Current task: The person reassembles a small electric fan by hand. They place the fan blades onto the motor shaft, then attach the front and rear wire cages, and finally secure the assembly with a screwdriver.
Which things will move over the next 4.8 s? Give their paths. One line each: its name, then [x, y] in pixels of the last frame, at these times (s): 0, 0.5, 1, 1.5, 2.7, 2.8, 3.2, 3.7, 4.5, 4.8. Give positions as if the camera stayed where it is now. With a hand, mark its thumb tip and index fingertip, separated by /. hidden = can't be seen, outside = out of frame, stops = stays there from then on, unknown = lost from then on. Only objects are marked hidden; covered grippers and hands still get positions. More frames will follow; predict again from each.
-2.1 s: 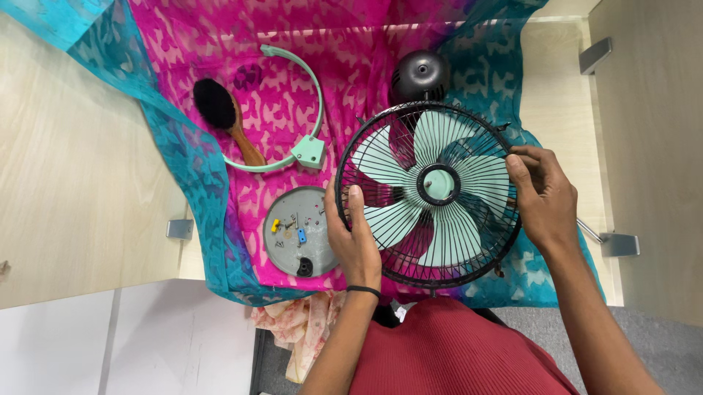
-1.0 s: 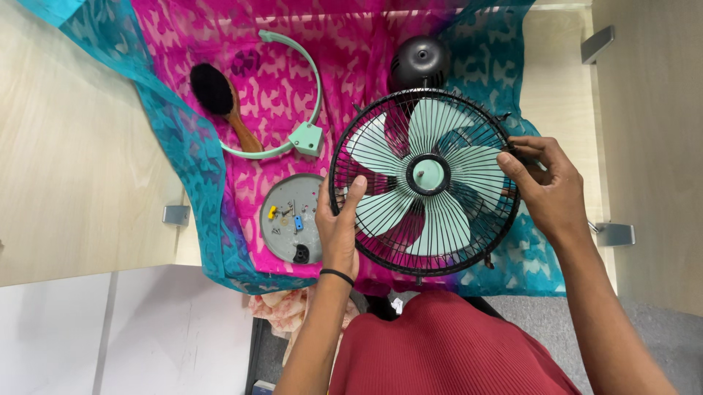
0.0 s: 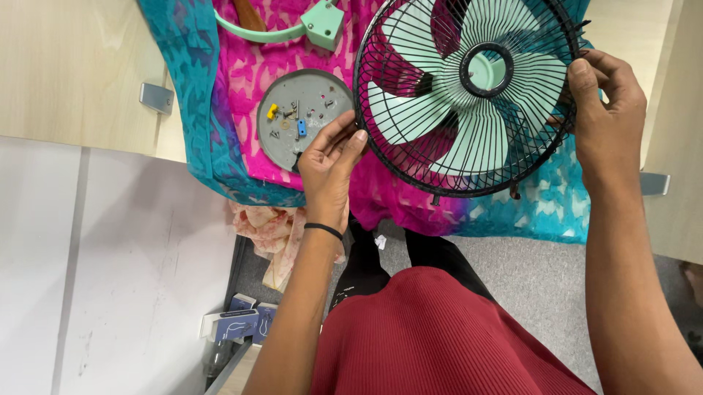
black wire fan cage with mint blades: [470, 83] [467, 87] [468, 88] [465, 87] [466, 91] [466, 93] [466, 97] [466, 97] [467, 85] [465, 91]
left hand: [362, 136]/[353, 114] [355, 147]/[344, 135] [348, 143]/[336, 131] [381, 136]/[342, 118] [405, 76]/[371, 50] [409, 77]/[371, 49] [412, 88]/[376, 61] [408, 92]/[369, 65] [398, 66]/[376, 35] [391, 58]/[378, 30]
right hand: [576, 65]/[581, 54] [573, 68]/[578, 63] [576, 76]/[579, 65] [566, 81]/[582, 66] [561, 116]/[601, 76] [560, 120]/[599, 76] [562, 117]/[580, 90] [565, 108]/[586, 80] outside outside

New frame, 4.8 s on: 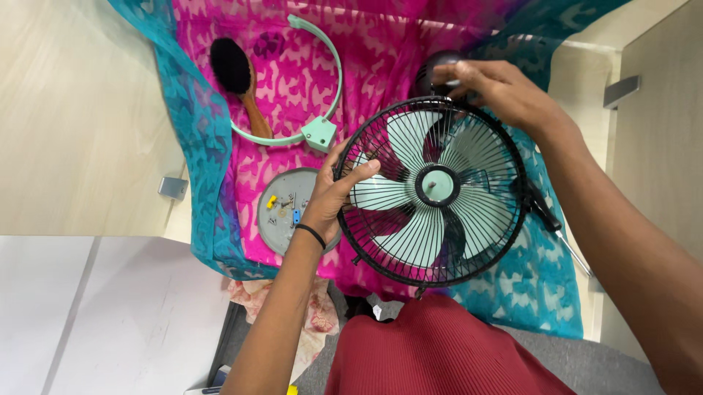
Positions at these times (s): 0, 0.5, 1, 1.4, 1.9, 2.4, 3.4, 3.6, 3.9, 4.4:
black wire fan cage with mint blades: [431, 191] [426, 197] [425, 206] [427, 210] [426, 225] [426, 199] [437, 210] stops
left hand: [371, 165]/[362, 141] [418, 92]/[410, 103] [426, 107]/[424, 112] [422, 109]/[424, 107] [424, 127]/[407, 107] [390, 107]/[383, 104] [388, 198]/[351, 169] [389, 198]/[351, 169] [388, 200]/[352, 167] [395, 202]/[347, 162]
right hand: [456, 74]/[440, 71] [449, 98]/[442, 89] [447, 106]/[438, 87] [456, 107]/[442, 103] [480, 127]/[453, 124] [576, 203]/[577, 178] [523, 270]/[534, 245] [529, 262]/[527, 242] [523, 260]/[523, 243] [529, 261]/[533, 244]

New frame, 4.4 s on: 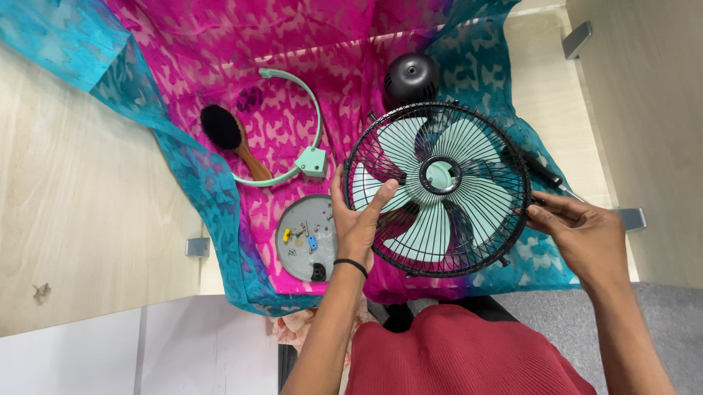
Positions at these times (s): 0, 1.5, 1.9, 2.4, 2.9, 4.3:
black wire fan cage with mint blades: [437, 187] [431, 182] [432, 181] [433, 175] [433, 175] [420, 178]
left hand: [394, 186]/[345, 164] [388, 201]/[381, 194] [390, 200]/[378, 191] [389, 185]/[330, 173] [416, 168]/[373, 134] [370, 194]/[368, 190]
right hand: [533, 209]/[534, 194] [476, 240]/[533, 181] [478, 240]/[535, 178] [514, 170]/[546, 119] [459, 176]/[484, 125] [486, 167]/[493, 155]

